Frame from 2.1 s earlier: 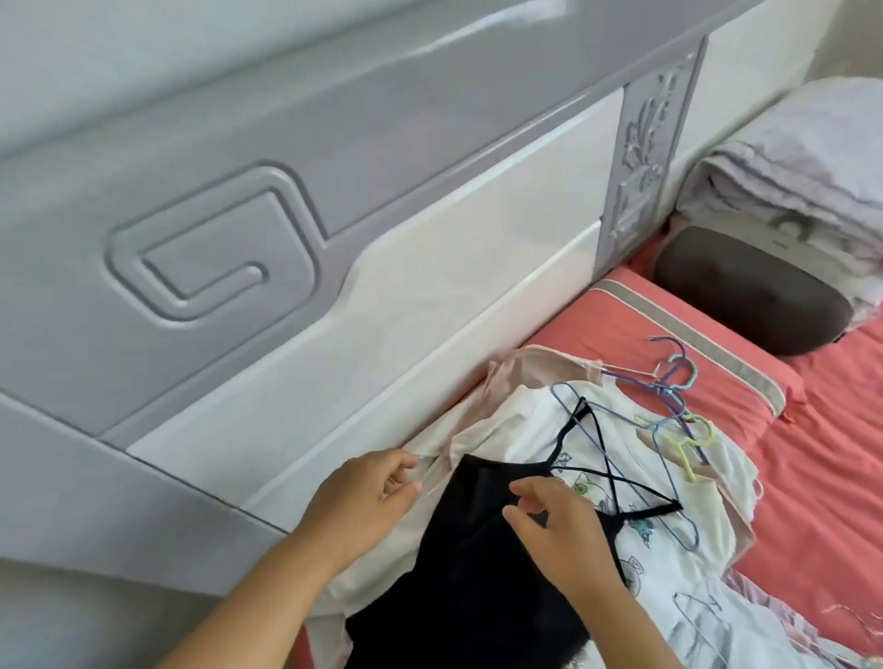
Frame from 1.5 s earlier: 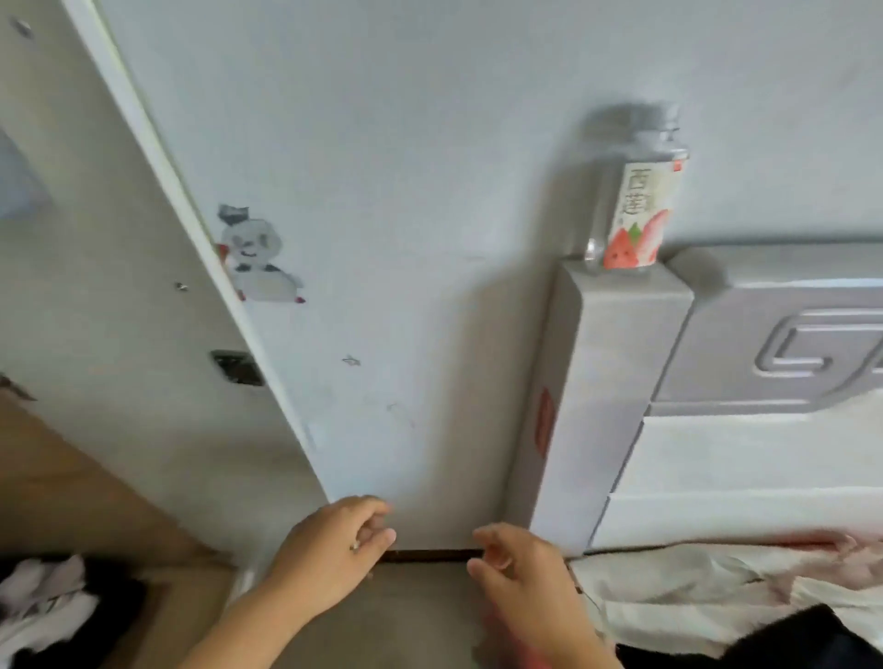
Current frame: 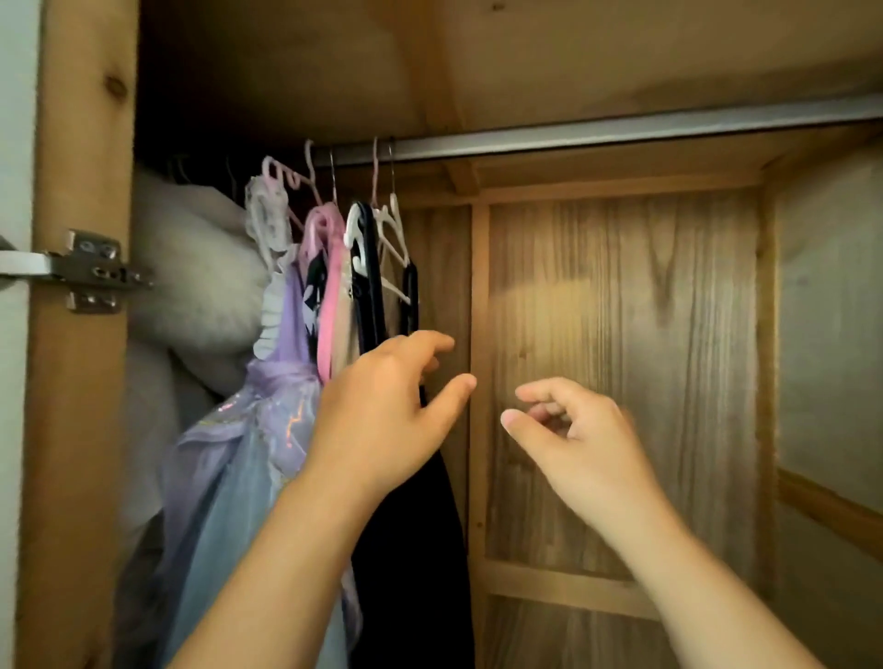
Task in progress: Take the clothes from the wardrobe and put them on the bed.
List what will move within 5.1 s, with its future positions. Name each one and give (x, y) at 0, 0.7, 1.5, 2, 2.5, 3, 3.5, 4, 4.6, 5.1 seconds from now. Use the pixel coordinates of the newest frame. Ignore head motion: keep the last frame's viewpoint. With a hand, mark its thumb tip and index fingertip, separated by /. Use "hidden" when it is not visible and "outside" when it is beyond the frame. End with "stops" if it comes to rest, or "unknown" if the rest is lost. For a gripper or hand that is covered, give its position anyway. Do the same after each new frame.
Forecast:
dark denim overalls on white hanger: (411, 538) (411, 538) (417, 310) (448, 291) (531, 392) (674, 634) outside hidden hidden hidden
left hand: (477, 375)/(457, 341) (410, 265)/(402, 196) (415, 249)/(408, 186) (447, 233)/(439, 177) (510, 298)/(500, 257) (616, 352)/(600, 312) outside/(829, 639) unknown
right hand: (502, 408)/(508, 390) (371, 185)/(374, 206) (406, 236)/(417, 199) (452, 222)/(461, 181) (563, 322)/(546, 277) (847, 538)/(734, 401) outside unknown

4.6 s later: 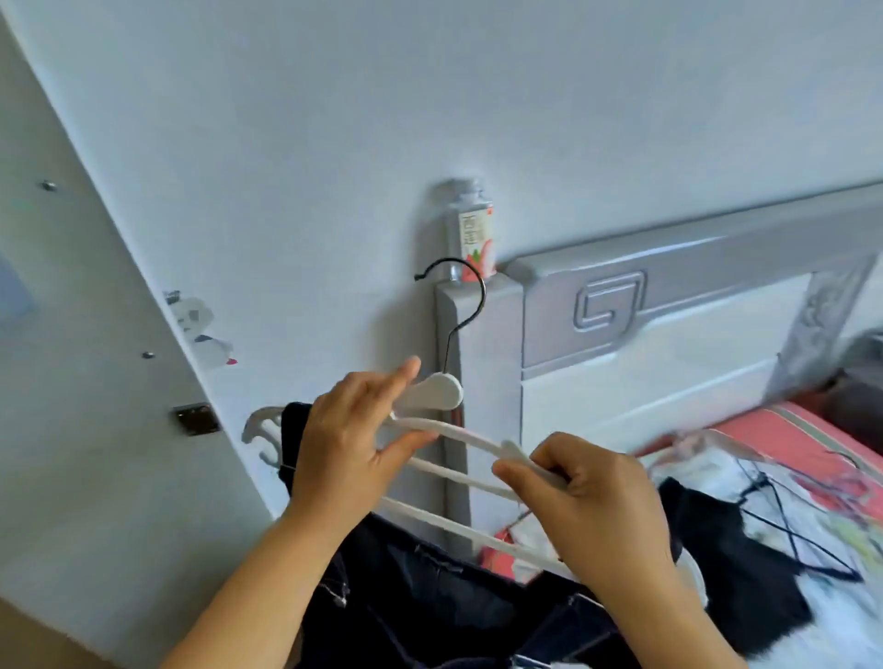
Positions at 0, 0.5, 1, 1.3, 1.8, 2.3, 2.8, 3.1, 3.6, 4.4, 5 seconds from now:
dark denim overalls on white hanger: (441, 607) (699, 648) outside outside outside outside outside outside outside outside hidden
left hand: (432, 423)/(410, 357) (622, 476)/(604, 410) (664, 651)/(678, 591) (702, 663)/(716, 664) outside outside outside outside outside (608, 627)/(609, 599) outside
right hand: (493, 458)/(539, 495) outside outside outside unknown

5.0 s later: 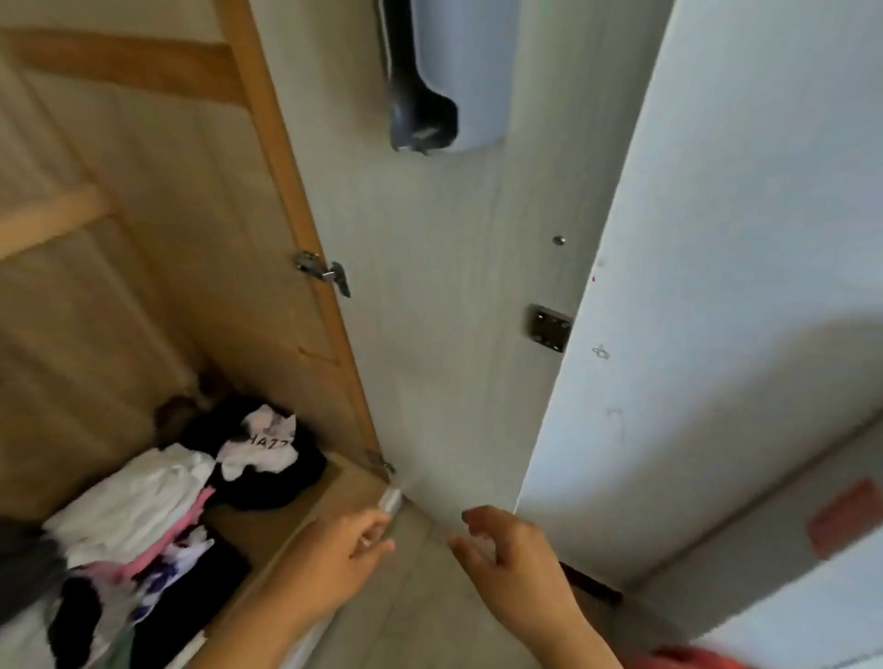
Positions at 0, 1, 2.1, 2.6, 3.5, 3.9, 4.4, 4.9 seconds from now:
left hand: (396, 540)/(400, 516) outside unknown
right hand: (446, 529)/(454, 503) outside unknown

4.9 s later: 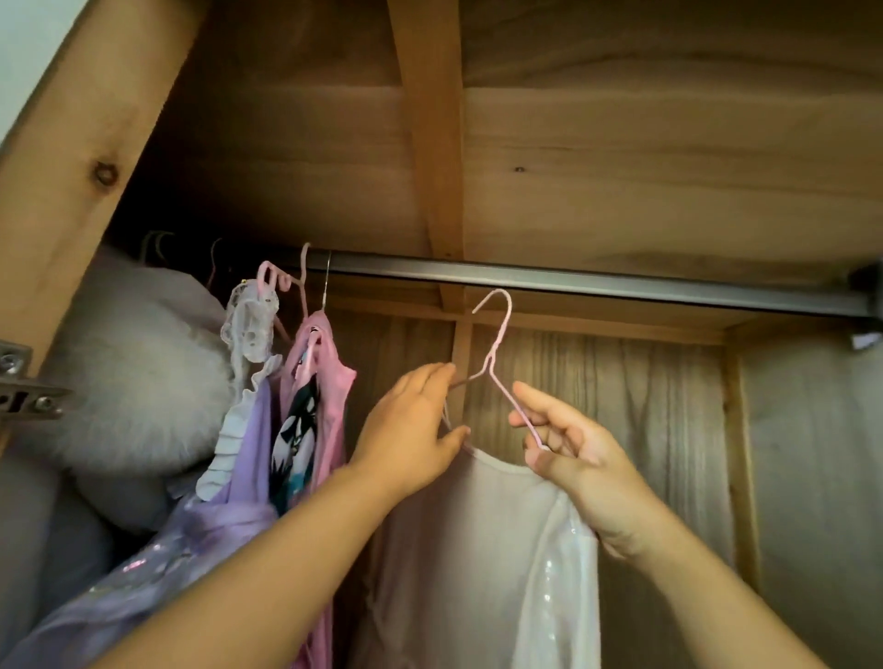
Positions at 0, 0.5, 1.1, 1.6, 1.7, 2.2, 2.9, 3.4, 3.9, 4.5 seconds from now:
beige dress on pink hanger: (483, 566) outside hidden hidden hidden hidden hidden hidden hidden hidden
left hand: (468, 418)/(456, 351) (505, 613)/(477, 621) unknown
right hand: (516, 455)/(509, 392) outside/(668, 613) unknown

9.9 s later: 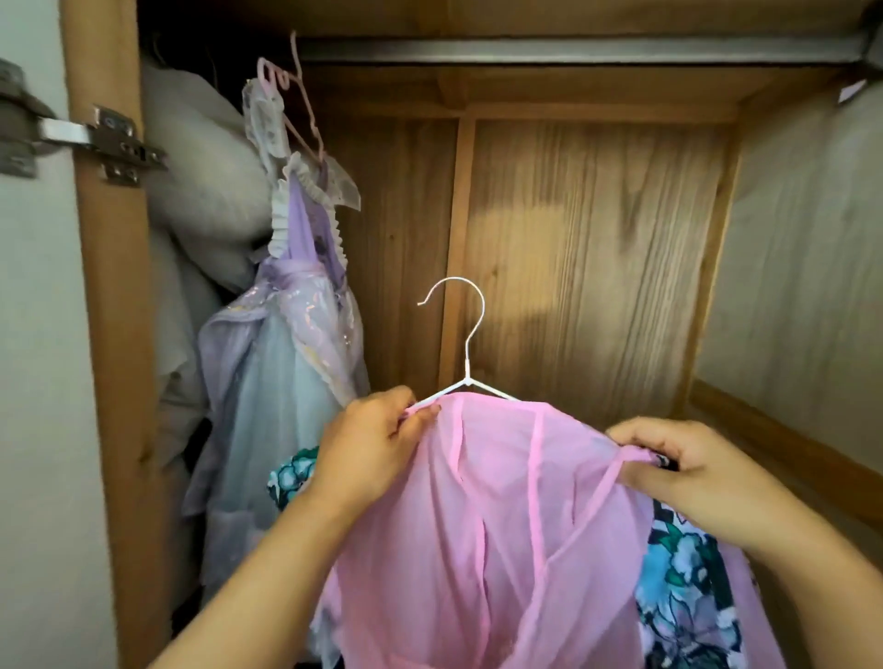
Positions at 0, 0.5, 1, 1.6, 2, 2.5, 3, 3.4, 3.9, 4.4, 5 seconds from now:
pink hooded jacket with floral sleeves: (517, 545) outside hidden hidden hidden hidden hidden hidden hidden hidden hidden
left hand: (437, 396)/(398, 430) outside unknown
right hand: (618, 472)/(593, 468) outside unknown

